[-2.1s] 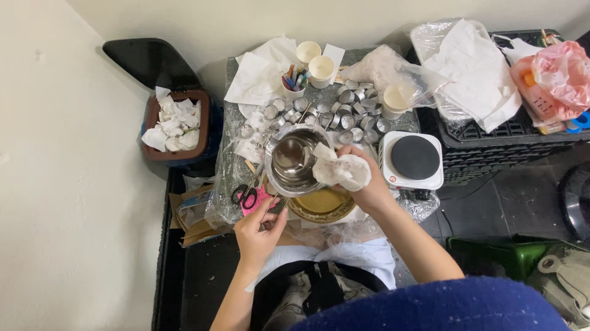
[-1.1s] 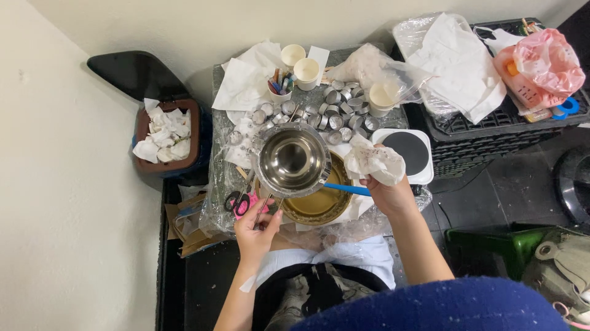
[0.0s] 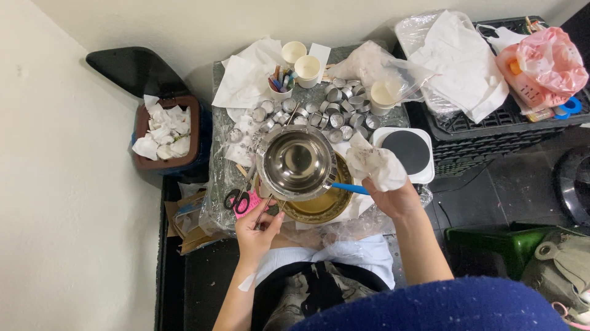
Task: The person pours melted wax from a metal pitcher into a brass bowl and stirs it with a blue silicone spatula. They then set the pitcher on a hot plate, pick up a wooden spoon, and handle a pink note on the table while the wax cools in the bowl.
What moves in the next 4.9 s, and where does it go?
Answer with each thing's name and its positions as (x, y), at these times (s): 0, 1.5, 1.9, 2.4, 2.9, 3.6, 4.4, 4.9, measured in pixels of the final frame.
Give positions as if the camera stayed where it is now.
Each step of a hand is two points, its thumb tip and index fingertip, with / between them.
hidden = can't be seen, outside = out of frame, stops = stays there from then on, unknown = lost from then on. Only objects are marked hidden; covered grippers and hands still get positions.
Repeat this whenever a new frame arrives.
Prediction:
steel melting pitcher: (297, 163) (316, 169) (309, 165) (320, 165) (315, 160) (384, 128) (431, 136) (418, 156)
crumpled white tissue: (375, 164) (295, 170) (345, 164) (310, 157) (330, 166) (417, 159) (441, 154) (333, 185)
left hand: (281, 216)/(274, 199) (293, 220)/(286, 201) (287, 214)/(279, 198) (296, 214)/(290, 197) (292, 207)/(284, 191) (358, 177)/(353, 161) (428, 213)/(411, 169) (329, 198)/(324, 178)
right hand: (391, 167)/(379, 152) (306, 181)/(299, 177) (350, 173)/(346, 158) (324, 162)/(318, 152) (344, 171)/(337, 154) (412, 165)/(415, 149) (437, 161)/(450, 148) (332, 191)/(338, 170)

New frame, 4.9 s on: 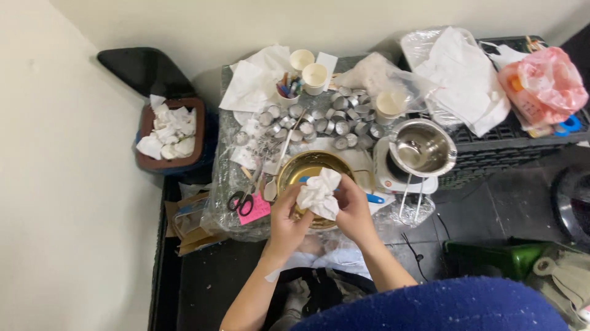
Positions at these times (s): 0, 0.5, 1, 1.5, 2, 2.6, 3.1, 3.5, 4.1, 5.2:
crumpled white tissue: (319, 193) (249, 171) (226, 147) hidden hidden hidden hidden hidden hidden hidden
blue silicone spatula: (343, 190) (343, 190) (343, 190) (343, 190) (316, 209) (311, 211) (330, 214) (340, 215) (335, 208) (340, 203)
brass bowl with handles: (315, 187) (315, 187) (315, 187) (315, 187) (315, 187) (315, 187) (315, 187) (315, 187) (298, 209) (298, 203)
left hand: (316, 206)/(310, 186) (248, 179)/(243, 168) (238, 167)/(222, 158) (257, 205)/(249, 190) (251, 212)/(250, 199) (245, 211)/(241, 203) (246, 209)/(244, 195) (246, 210)/(244, 196) (249, 206)/(250, 198) (256, 217)/(256, 205)
right hand: (319, 199)/(324, 178) (260, 180)/(261, 162) (273, 148)/(271, 127) (311, 188)/(307, 171) (358, 220)/(356, 214) (344, 206)/(340, 204) (367, 208)/(363, 211) (377, 205)/(372, 208) (354, 214)/(359, 209) (357, 207)/(367, 205)

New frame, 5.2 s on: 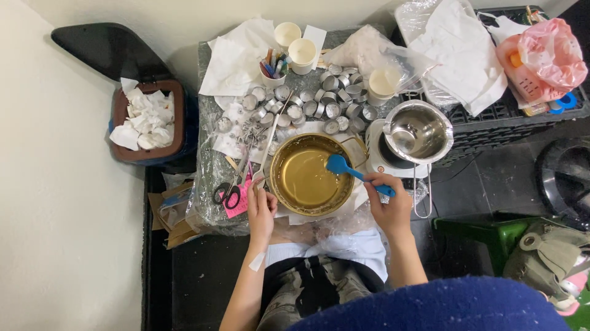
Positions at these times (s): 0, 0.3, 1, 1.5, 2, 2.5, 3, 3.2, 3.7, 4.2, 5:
blue silicone spatula: (359, 176) (357, 164) (357, 180) (320, 208) (319, 195) (309, 180) (306, 183) (313, 172) (313, 166) (319, 162) (329, 180)
left hand: (263, 189)/(262, 177) (261, 187)/(259, 176) (257, 172)/(260, 164) (258, 170)/(259, 161) (259, 170)/(260, 162) (259, 171)/(261, 163) (261, 171)/(261, 163) (261, 171)/(261, 163) (262, 171)/(263, 164) (262, 172)/(263, 164) (263, 179)/(262, 170)
right hand: (369, 182)/(380, 180) (369, 179)/(372, 176) (361, 184)/(361, 176) (324, 211)/(330, 205) (332, 188)/(329, 203) (324, 175)/(316, 189) (314, 188)/(309, 198) (321, 178)/(318, 183) (331, 164)/(327, 161) (332, 171)/(327, 169) (343, 190)/(340, 190)

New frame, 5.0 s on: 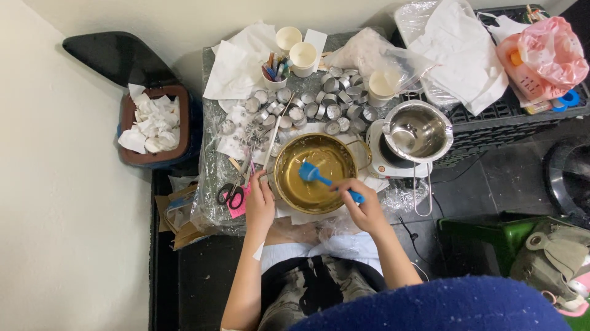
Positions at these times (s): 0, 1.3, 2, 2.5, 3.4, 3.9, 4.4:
blue silicone spatula: (330, 183) (338, 153) (329, 178) (343, 189) (357, 172) (353, 171) (347, 162)
left hand: (266, 183)/(265, 174) (273, 193)/(263, 179) (274, 196)/(265, 180) (269, 185)/(264, 174) (259, 183)/(261, 178) stops
right hand: (344, 192)/(341, 193) (345, 154)/(343, 155) (335, 184)/(335, 182) (351, 190)/(348, 193) (365, 171)/(362, 170) (360, 173)/(357, 171) (357, 163)/(354, 161)

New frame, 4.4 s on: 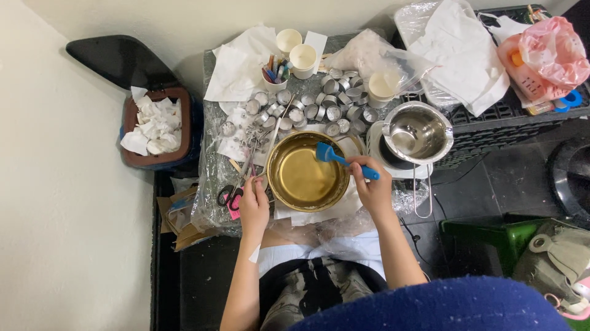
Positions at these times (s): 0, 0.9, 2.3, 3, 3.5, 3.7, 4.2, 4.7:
blue silicone spatula: (347, 163) (351, 191) (341, 207) (324, 193) (317, 199) (306, 196) (324, 190) (300, 167)
left hand: (258, 184)/(258, 178) (257, 183)/(259, 178) (262, 185)/(261, 178) (266, 183)/(265, 175) (264, 183)/(264, 174) (266, 184)/(264, 174) (260, 184)/(260, 175) (231, 206)/(226, 212)
right hand: (356, 163)/(353, 161) (365, 184)/(359, 186) (352, 181)/(350, 186) (337, 185)/(337, 182) (350, 178)/(344, 182) (331, 188)/(333, 186) (353, 170)/(349, 179) (345, 180)/(349, 186)

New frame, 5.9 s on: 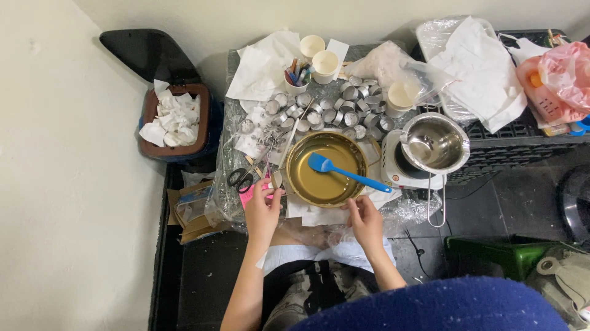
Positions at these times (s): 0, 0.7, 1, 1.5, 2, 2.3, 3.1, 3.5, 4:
black-handled scissors: (251, 171) (247, 170) (251, 169) (237, 163) (233, 147) (238, 142) stops
long white spoon: (285, 153) (283, 153) (279, 146) (271, 145) (268, 148) (266, 135) (270, 137) (271, 132) (272, 122)
flat wooden stick: (255, 167) (255, 167) (255, 167) (255, 167) (255, 167) (255, 167) (257, 165) (247, 142) (255, 144)
small pink piece: hidden hidden hidden hidden hidden (254, 153) (258, 149) (260, 147) (318, 136)
left hand: (281, 190)/(271, 181) (276, 192)/(263, 182) (259, 174)/(253, 172) (242, 172)/(229, 157) (236, 154)/(229, 142) (258, 171)/(241, 161) (253, 149)/(248, 155) (248, 142)/(254, 149) (260, 202)/(244, 185)
right hand: (349, 201)/(349, 205) (363, 176)/(362, 180) (365, 176)/(363, 180) (294, 178)/(295, 172) (267, 148)/(267, 141) (269, 130)/(267, 130) (263, 150)/(264, 148) (262, 148)/(262, 140) (313, 139)/(316, 134)

